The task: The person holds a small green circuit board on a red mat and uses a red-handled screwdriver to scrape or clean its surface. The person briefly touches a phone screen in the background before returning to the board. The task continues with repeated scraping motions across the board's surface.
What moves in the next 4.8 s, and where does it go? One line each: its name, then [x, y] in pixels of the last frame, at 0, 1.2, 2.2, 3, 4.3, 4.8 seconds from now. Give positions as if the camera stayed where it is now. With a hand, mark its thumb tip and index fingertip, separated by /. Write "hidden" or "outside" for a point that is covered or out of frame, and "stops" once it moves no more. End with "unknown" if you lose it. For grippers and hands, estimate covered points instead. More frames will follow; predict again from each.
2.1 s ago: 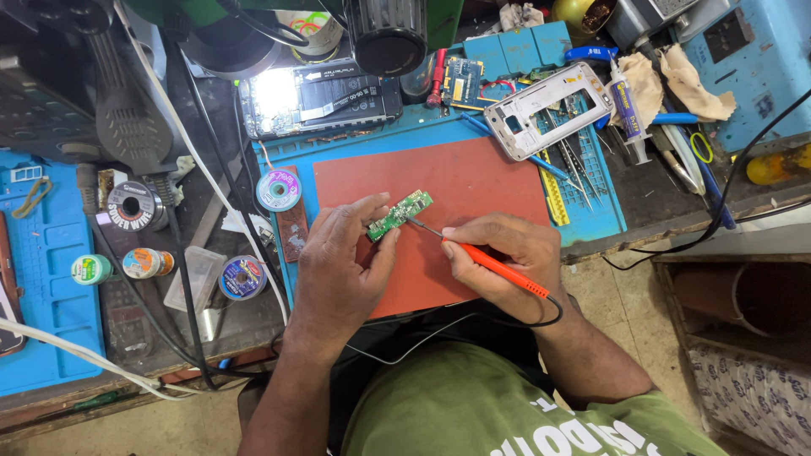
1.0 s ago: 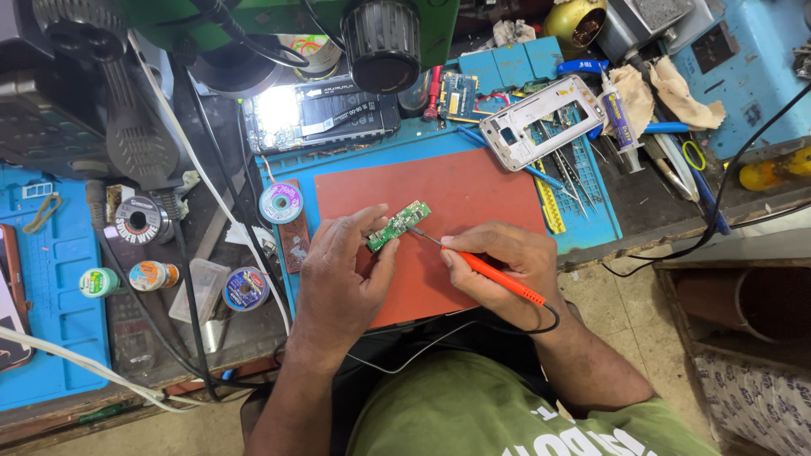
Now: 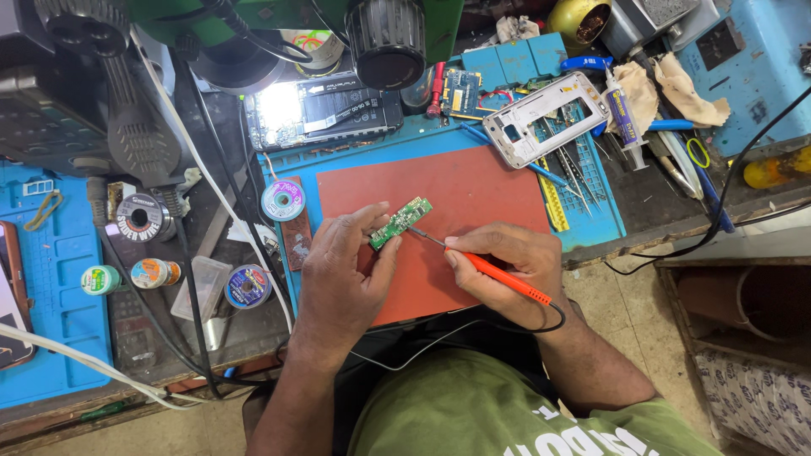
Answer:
red-handled soldering tool with black cord: [484, 266] [503, 254] [486, 271] [478, 275] stops
left hand: [397, 242]/[382, 205] [372, 248]/[369, 195] [396, 251]/[376, 198] stops
right hand: [455, 256]/[453, 240] [471, 241]/[474, 224] [458, 260]/[458, 241] [451, 266]/[448, 248] stops

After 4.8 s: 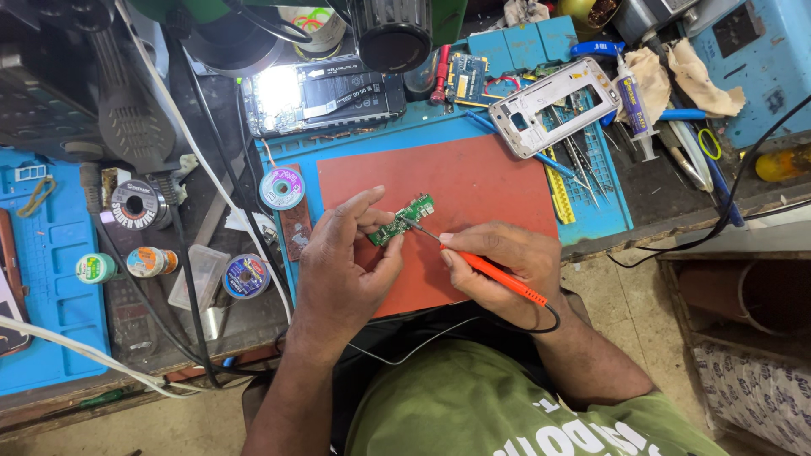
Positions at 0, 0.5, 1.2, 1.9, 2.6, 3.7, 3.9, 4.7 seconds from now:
small green circuit board: [400, 220] [401, 220] [401, 220] [401, 219] [400, 213] [397, 207] [400, 204] [404, 203]
red-handled soldering tool with black cord: [479, 263] [480, 263] [479, 263] [475, 259] [484, 254] [473, 219] [486, 226] [479, 261]
right hand: [449, 254]/[448, 236] [449, 254]/[449, 235] [450, 252]/[449, 234] [448, 252]/[447, 234] [453, 242]/[454, 222] [443, 213]/[446, 183] [456, 213]/[457, 188] [451, 246]/[450, 229]

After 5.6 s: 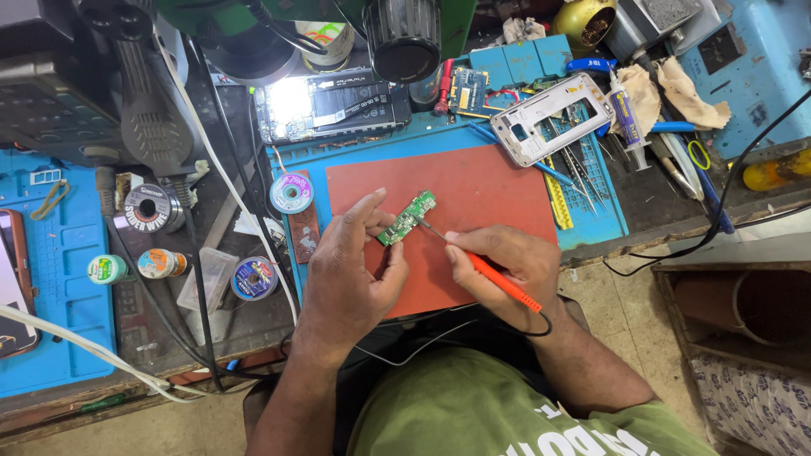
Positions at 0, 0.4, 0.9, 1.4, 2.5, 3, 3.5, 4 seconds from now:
red-handled soldering tool with black cord: [482, 267] [480, 269] [474, 274] [479, 269] [475, 271] [477, 270] [469, 278] [474, 273]

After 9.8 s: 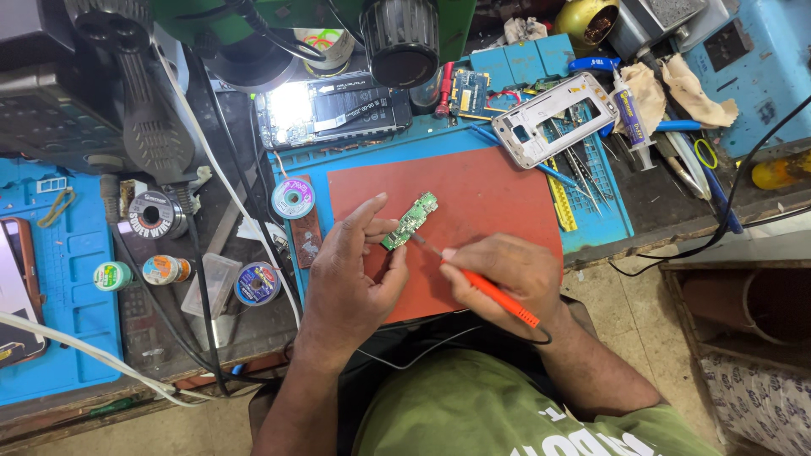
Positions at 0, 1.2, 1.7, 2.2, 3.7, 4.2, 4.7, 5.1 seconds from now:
right hand: [450, 268]/[452, 254] [453, 273]/[455, 260] [454, 274]/[456, 260] [454, 271]/[454, 259] [461, 265]/[466, 252] stops

